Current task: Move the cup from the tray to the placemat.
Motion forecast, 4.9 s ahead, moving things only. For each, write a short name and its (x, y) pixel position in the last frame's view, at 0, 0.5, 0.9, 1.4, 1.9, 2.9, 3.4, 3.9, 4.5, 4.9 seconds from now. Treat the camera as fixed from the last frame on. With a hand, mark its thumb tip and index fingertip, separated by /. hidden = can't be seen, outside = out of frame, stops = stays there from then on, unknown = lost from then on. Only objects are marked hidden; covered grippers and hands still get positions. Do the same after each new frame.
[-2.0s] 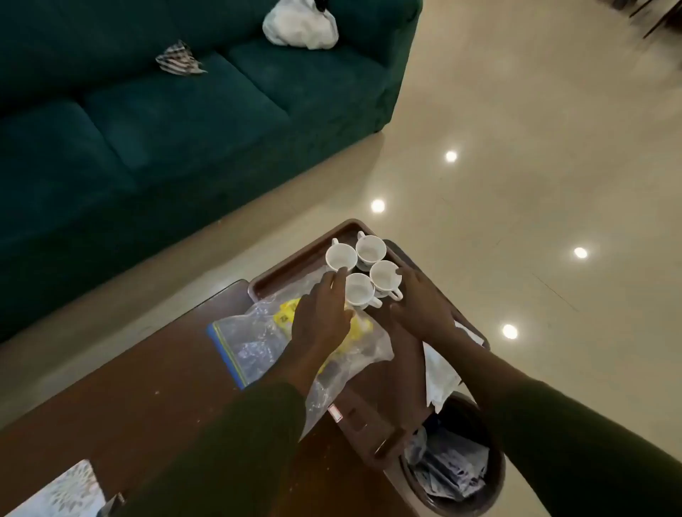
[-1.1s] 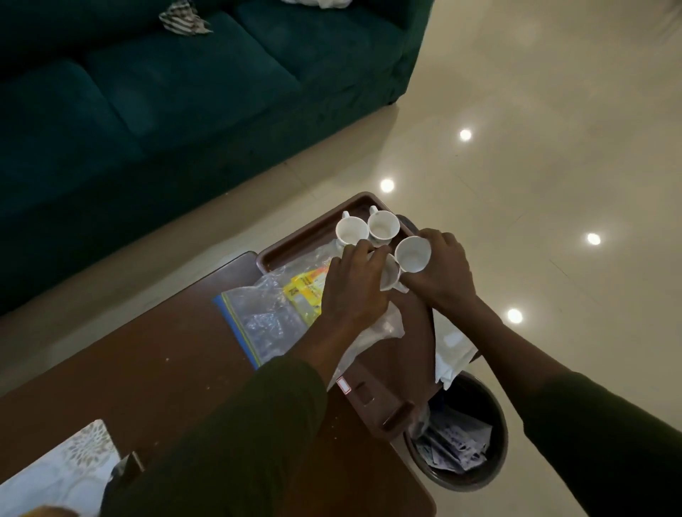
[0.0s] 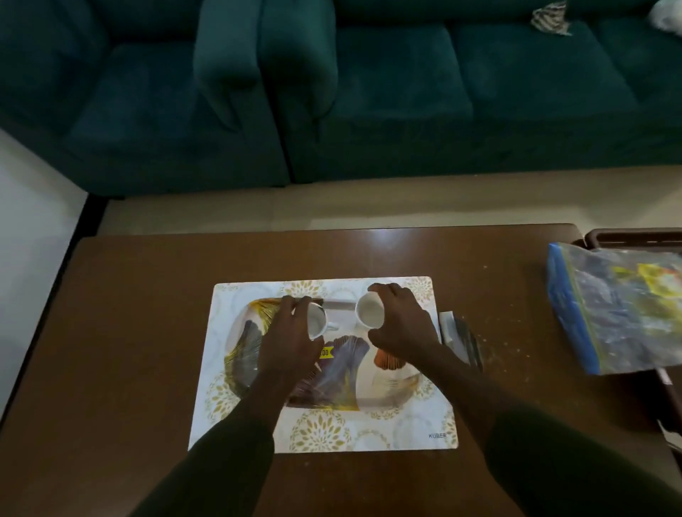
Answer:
white cup: (371, 310) (349, 321) (345, 325) (348, 316) (347, 314) hidden hidden hidden hidden hidden
white cup: outside outside outside outside outside outside outside outside (674, 247) (499, 212)
white cup: outside outside outside outside outside outside outside outside outside (534, 211)
left hand: (324, 336)/(312, 301) (305, 346)/(313, 296) (315, 340)/(304, 299) (320, 335)/(310, 296) (318, 335)/(307, 287) (597, 264)/(592, 221) outside outside outside (514, 235)/(508, 188)
right hand: (369, 336)/(371, 289) (350, 345)/(347, 299) (342, 343)/(346, 302) (343, 333)/(359, 303) (337, 334)/(361, 293) outside outside outside outside (525, 229)/(546, 201)

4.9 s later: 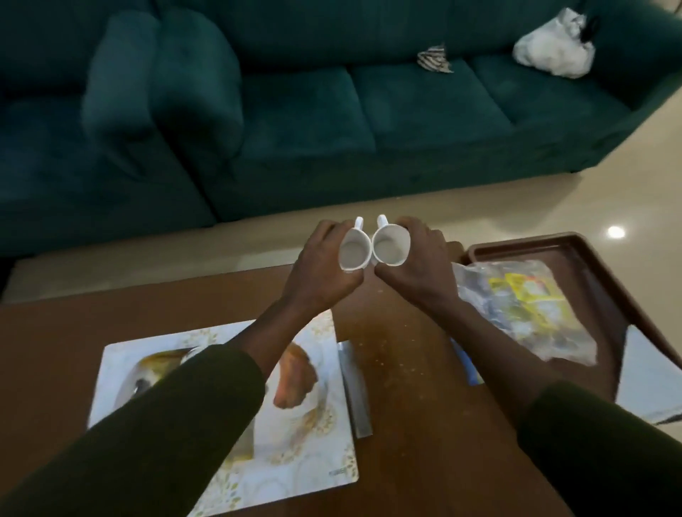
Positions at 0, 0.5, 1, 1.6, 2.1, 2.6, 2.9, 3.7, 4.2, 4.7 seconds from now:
white cup: (355, 249) (168, 390) (206, 431) (204, 425) (203, 419) (204, 412) (198, 406) (189, 405) (196, 405) (196, 405)
white cup: (391, 244) (237, 355) (259, 421) (253, 425) (251, 413) (242, 404) (240, 402) (234, 402) stops
left hand: (366, 270)/(357, 228) (181, 415)/(169, 357) (214, 450)/(205, 401) (193, 449)/(195, 403) (210, 444)/(179, 450) (203, 434)/(186, 438) (199, 426)/(179, 432) (185, 412)/(162, 419) (169, 361)/(154, 354) (292, 347)/(279, 331)
right hand: (375, 264)/(391, 236) (213, 386)/(229, 339) (239, 448)/(258, 402) (265, 423)/(254, 387) (246, 442)/(259, 435) (228, 436)/(240, 423) (224, 436)/(236, 423) (223, 413)/(247, 403) (304, 323)/(309, 316) (381, 339)/(382, 338)

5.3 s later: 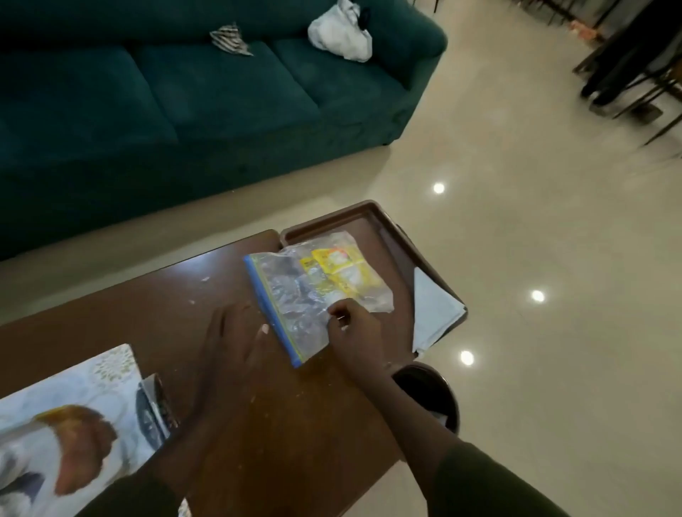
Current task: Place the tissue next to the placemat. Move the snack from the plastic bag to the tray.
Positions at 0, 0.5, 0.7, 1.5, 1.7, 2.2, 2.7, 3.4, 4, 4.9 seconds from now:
folded white tissue: (434, 309) (434, 309) (436, 308) (434, 299) (407, 297) (259, 333) (155, 385) (135, 414) (137, 422) (159, 420)
left hand: (267, 327)/(252, 310) (413, 324)/(394, 299) (423, 327)/(406, 304) (412, 293)/(419, 305) (399, 302)/(401, 301) (203, 324)/(208, 319) (130, 408)/(129, 389) (116, 416)/(112, 399) (123, 412)/(145, 382) (205, 328)/(211, 306)
right hand: (335, 320)/(328, 314) (466, 316)/(476, 316) (459, 310)/(469, 311) (447, 299)/(447, 296) (405, 300)/(411, 288) (254, 345)/(265, 332) (149, 398)/(177, 378) (135, 430)/(150, 402) (138, 422)/(152, 406) (267, 325)/(268, 327)

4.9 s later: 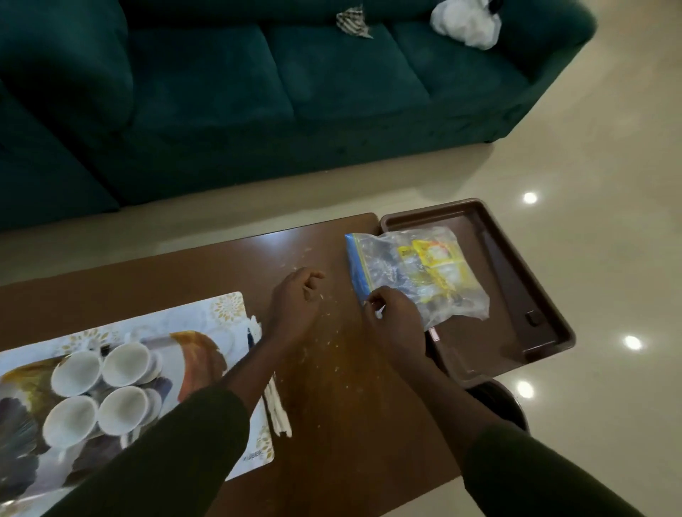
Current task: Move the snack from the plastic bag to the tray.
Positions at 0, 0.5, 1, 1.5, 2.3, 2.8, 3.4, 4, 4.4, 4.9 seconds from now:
clear zip bag: (416, 274) (415, 278) (431, 269) (434, 261) (401, 293) (390, 316) (379, 314) (363, 299) (368, 292) (384, 292)
yellow Zoff snack packet: (441, 265) (441, 265) (441, 265) (440, 267) (382, 301) (356, 314) (341, 303) (473, 225) (470, 311) (458, 325)
yellow Zoff snack packet: hidden hidden hidden hidden (397, 311) (400, 324) (404, 339) (374, 295) (382, 285) (402, 280)
left hand: (314, 293)/(323, 274) (368, 311)/(350, 291) (386, 288)/(365, 270) (421, 268)/(404, 257) (378, 271)/(373, 237) (356, 308)/(352, 267) (343, 305)/(333, 265) (324, 272)/(311, 241) (333, 274)/(322, 242) (350, 271)/(341, 239)
right hand: (369, 303)/(369, 305) (379, 292)/(399, 271) (393, 270)/(402, 268) (482, 253)/(482, 253) (452, 284)/(465, 275) (344, 308)/(354, 314) (345, 317)/(345, 309) (479, 235)/(462, 215) (487, 317)/(474, 305) (467, 315)/(483, 299)

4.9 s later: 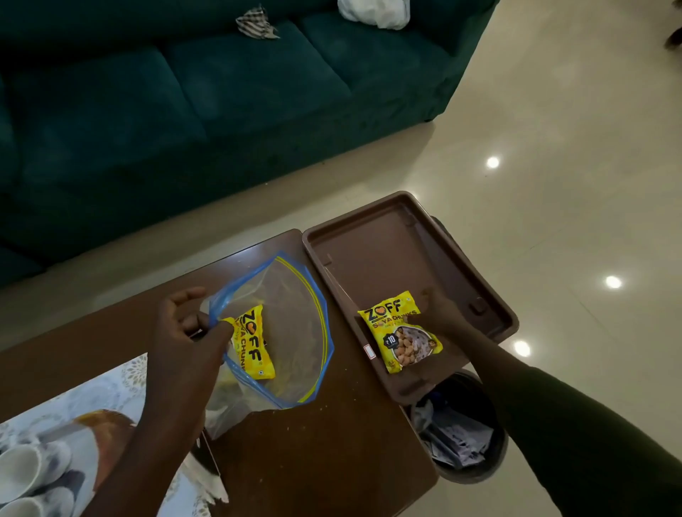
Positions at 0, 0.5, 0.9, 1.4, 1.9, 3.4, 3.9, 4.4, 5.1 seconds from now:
clear zip bag: (269, 339) (282, 333) (304, 361) (273, 334) (262, 332) (280, 322) (295, 384) (254, 390) (248, 388)
yellow Zoff snack packet: (246, 343) (264, 341) (287, 355) (265, 330) (402, 272) (436, 308) stops
left hand: (230, 322)/(210, 289) (242, 319)/(225, 287) (260, 353)/(241, 307) (233, 334)/(198, 298) (224, 329)/(189, 298) (248, 310)/(243, 296) (229, 351)/(229, 323) (198, 360)/(188, 348) (201, 391)/(202, 326)
right hand: (406, 319)/(423, 296) (303, 309)/(289, 316) (273, 344)/(303, 324) (285, 304)/(279, 302) (401, 234)/(388, 226) unknown

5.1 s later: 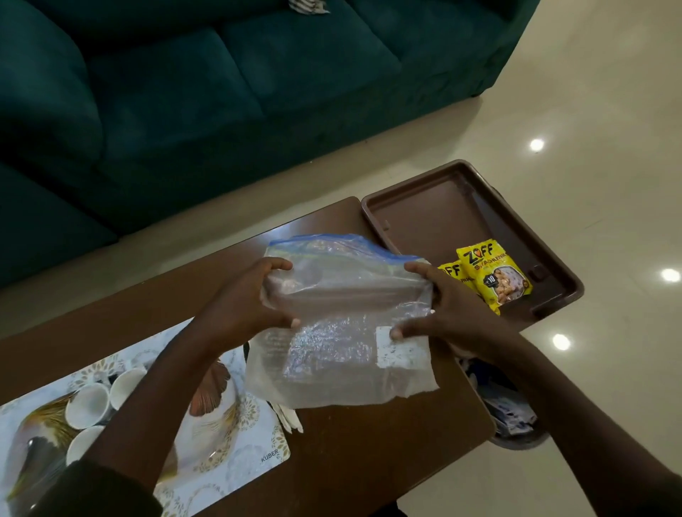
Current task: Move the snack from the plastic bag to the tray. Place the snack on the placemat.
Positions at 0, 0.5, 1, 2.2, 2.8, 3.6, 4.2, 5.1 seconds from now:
clear zip bag: (343, 323) (356, 317) (368, 308) (456, 362) (547, 398) (499, 383) stops
yellow Zoff snack packet: (455, 276) (455, 276) (455, 276) (455, 276) (455, 276) (455, 276) (474, 301) (464, 284)
yellow Zoff snack packet: (496, 274) (496, 274) (496, 274) (496, 274) (496, 274) (496, 274) (496, 272) (524, 275)
left hand: (299, 325)/(296, 271) (301, 301)/(282, 305) (389, 319)/(349, 287) (453, 343)/(448, 343) (511, 381)/(496, 368) (459, 310)/(452, 299) (487, 288)/(466, 279) (456, 268)/(443, 261)
right hand: (389, 338)/(399, 269) (413, 300)/(416, 302) (418, 293)/(418, 293) (465, 372)/(493, 334) (547, 408)/(596, 401) (577, 330)/(577, 315) (507, 273)/(524, 259) (525, 269)/(514, 265)

